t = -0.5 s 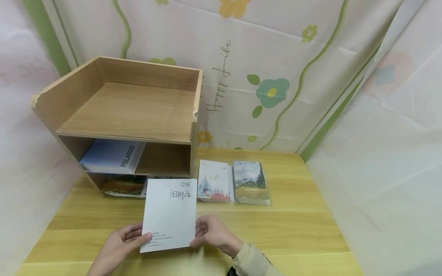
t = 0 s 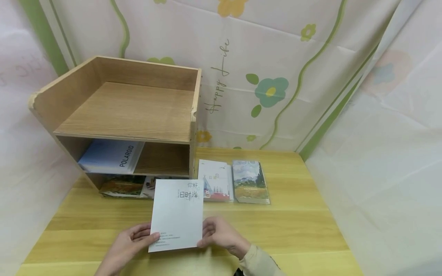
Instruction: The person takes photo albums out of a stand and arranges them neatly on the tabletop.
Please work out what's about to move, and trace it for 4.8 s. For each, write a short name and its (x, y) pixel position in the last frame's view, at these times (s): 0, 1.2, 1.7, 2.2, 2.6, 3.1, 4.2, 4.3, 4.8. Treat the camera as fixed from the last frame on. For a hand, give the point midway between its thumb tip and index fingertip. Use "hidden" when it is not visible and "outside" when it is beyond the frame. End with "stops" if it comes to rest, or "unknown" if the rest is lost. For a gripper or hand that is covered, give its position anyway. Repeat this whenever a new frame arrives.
white photo album with Chinese lettering: (178, 213) (202, 215) (206, 216) (210, 215) (214, 216) (219, 213) (221, 208) stops
left hand: (152, 232) (179, 235) (184, 235) (189, 235) (192, 235) (197, 231) (200, 227) stops
right hand: (198, 244) (222, 245) (226, 246) (231, 245) (233, 244) (237, 243) (240, 237) stops

